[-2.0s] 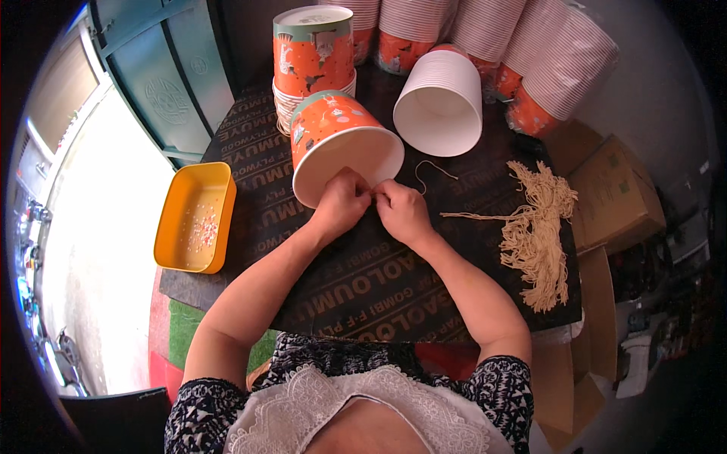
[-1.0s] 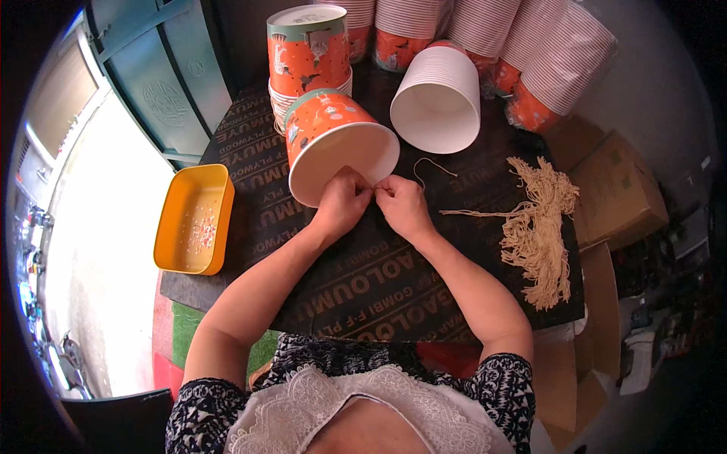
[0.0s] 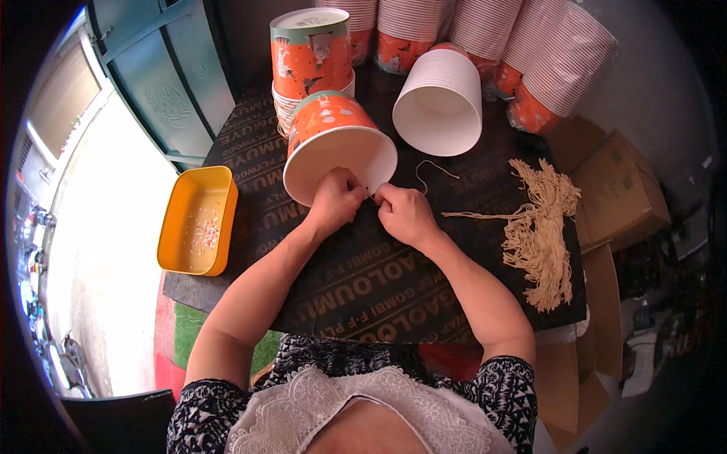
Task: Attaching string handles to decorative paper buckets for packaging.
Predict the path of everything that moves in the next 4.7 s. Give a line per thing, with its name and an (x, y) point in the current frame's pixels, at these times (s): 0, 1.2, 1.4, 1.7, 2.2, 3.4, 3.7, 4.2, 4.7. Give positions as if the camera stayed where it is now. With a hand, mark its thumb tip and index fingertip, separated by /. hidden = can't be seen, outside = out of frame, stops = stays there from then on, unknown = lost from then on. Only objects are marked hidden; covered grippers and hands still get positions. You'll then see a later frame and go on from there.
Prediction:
orange Halloween paper bucket: (337, 146) (342, 143) (343, 143) (347, 145) (351, 146) (317, 118) (303, 64) (315, 90) (342, 127)
piece of tan twine: (425, 191) (398, 232) (400, 232) (399, 231) (399, 230) (388, 199) (360, 177) (380, 168) (369, 208)
left hand: (361, 190)/(358, 197) (359, 191)/(355, 190) (362, 196)/(360, 193) (369, 207)/(367, 202) (373, 218)/(367, 215) (269, 151)/(260, 116) (261, 121)/(281, 127) (315, 144)/(327, 140) (330, 177)/(342, 175)
right hand: (386, 201)/(382, 198) (379, 183)/(387, 194) (380, 181)/(387, 194) (388, 181)/(386, 197) (390, 180)/(389, 194) (389, 237)/(390, 233) (407, 212)/(406, 206) (455, 154)/(444, 151) (447, 173)/(437, 148)

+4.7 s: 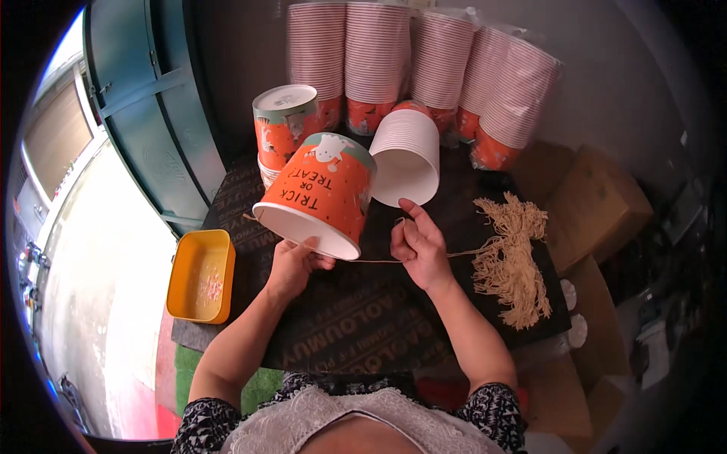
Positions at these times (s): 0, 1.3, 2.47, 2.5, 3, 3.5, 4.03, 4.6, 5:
orange Halloween paper bucket: (319, 193) (326, 207) (330, 210) (330, 210) (333, 210) (331, 205) (350, 206) (323, 222) (307, 236)
piece of tan twine: (346, 260) (344, 267) (348, 271) (348, 271) (351, 273) (343, 270) (352, 277) (343, 303) (335, 303)
left hand: (313, 237)/(323, 235) (313, 247)/(325, 249) (316, 248)/(328, 250) (316, 248)/(328, 251) (317, 248)/(329, 252) (310, 243)/(320, 246) (334, 262)/(350, 258) (360, 291)/(357, 278) (342, 272)/(340, 263)
right hand: (408, 223)/(399, 203) (385, 242)/(382, 244) (376, 257)/(383, 260) (376, 257)/(383, 260) (377, 257)/(382, 257) (376, 252)/(379, 256) (382, 242)/(384, 257) (364, 252)/(367, 265) (354, 261)/(357, 270)

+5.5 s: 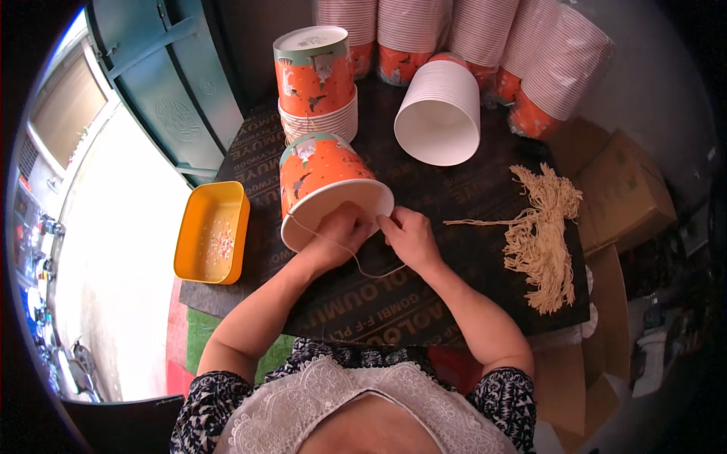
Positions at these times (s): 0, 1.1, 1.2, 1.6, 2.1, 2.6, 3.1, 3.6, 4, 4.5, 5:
orange Halloween paper bucket: (331, 190) (339, 188) (342, 187) (347, 184) (343, 185) (345, 181) (340, 184) (336, 183) (343, 179) stops
piece of tan twine: (357, 261) (369, 249) (367, 251) (360, 246) (339, 253) (344, 259) (345, 255) (340, 256) (345, 256) stops
right hand: (381, 217)/(385, 225) (389, 235)/(391, 235) (390, 234)/(390, 236) (382, 226)/(382, 232) (383, 249)/(381, 247) (387, 226)/(385, 213) (386, 225)/(388, 222) (388, 218)/(387, 214) (384, 219)/(382, 211) stops

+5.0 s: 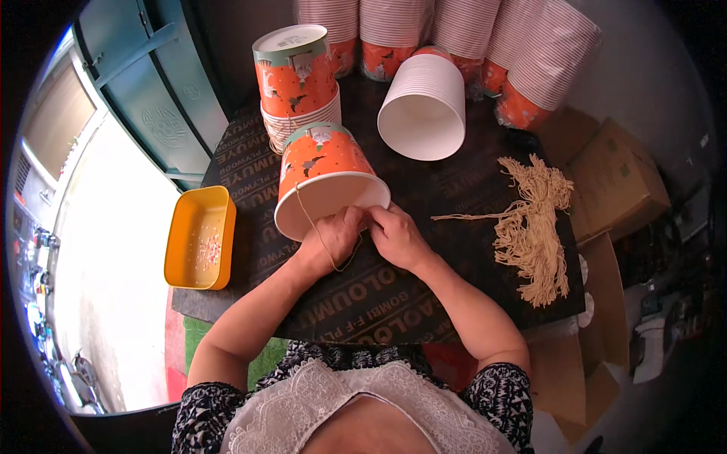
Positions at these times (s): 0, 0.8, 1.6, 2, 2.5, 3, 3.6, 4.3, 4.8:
piece of tan twine: (333, 260) (335, 260) (336, 252) (338, 249) (338, 242) (344, 220) (343, 222) (345, 229) (348, 236)
right hand: (373, 220)/(367, 211) (373, 235)/(371, 228) (382, 234)/(370, 224) (379, 234)/(373, 228) (366, 245)/(366, 236) (373, 240)/(378, 232) (374, 235)/(375, 229) (368, 230)/(371, 226) (399, 212)/(396, 217)

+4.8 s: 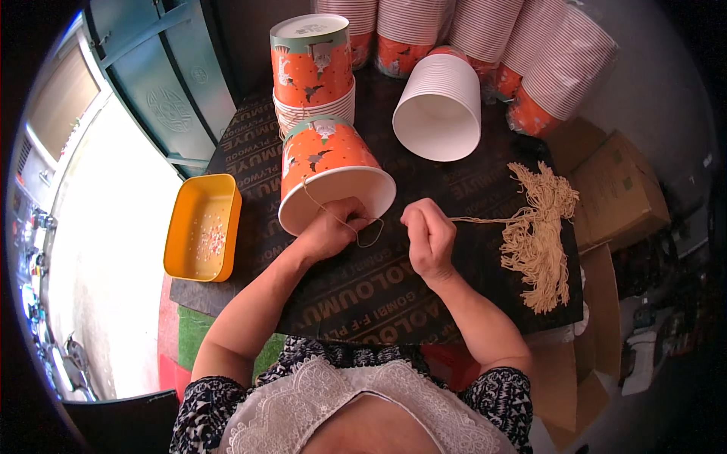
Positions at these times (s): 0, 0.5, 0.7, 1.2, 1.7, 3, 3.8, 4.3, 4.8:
left hand: (366, 225)/(364, 223) (374, 221)/(372, 221) (374, 218)/(371, 219) (373, 209)/(369, 215) (364, 200)/(371, 210) (363, 227)/(363, 224) (365, 223)/(362, 218) (362, 223)/(360, 218) (367, 230)/(363, 225)
right hand: (411, 212)/(407, 216) (384, 216)/(397, 209) (384, 217)/(396, 212) (378, 222)/(380, 212) (376, 217)/(379, 214) (375, 220)/(379, 217) (374, 226)/(376, 221) (375, 222)/(376, 221) (376, 219)/(374, 217)

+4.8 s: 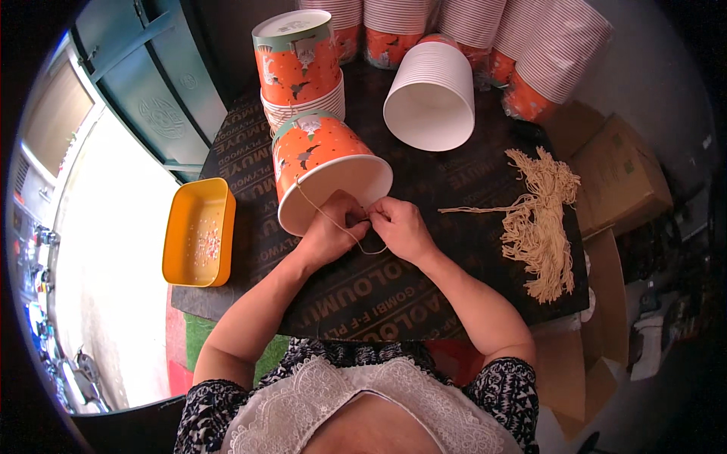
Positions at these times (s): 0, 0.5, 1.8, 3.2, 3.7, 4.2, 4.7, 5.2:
orange Halloween paper bucket: (327, 167) (327, 166) (332, 164) (346, 72) (325, 56) (312, 64) (325, 66) (316, 72)
piece of tan twine: (357, 239) (357, 236) (354, 219) (381, 181) (375, 112) (338, 147) (374, 142) (403, 140)
left hand: (364, 226)/(360, 220) (361, 221)/(361, 219) (353, 226)/(349, 226) (266, 127)/(304, 88) (242, 83)/(287, 51) (264, 67)/(262, 65) (304, 70)/(242, 70) (253, 70)/(252, 61)
right hand: (373, 213)/(371, 211) (372, 214)/(373, 212) (388, 217)/(393, 214) (384, 151)/(377, 185) (329, 138)/(318, 175) (354, 147)/(348, 121) (348, 139)/(348, 138) (319, 169)/(320, 153)

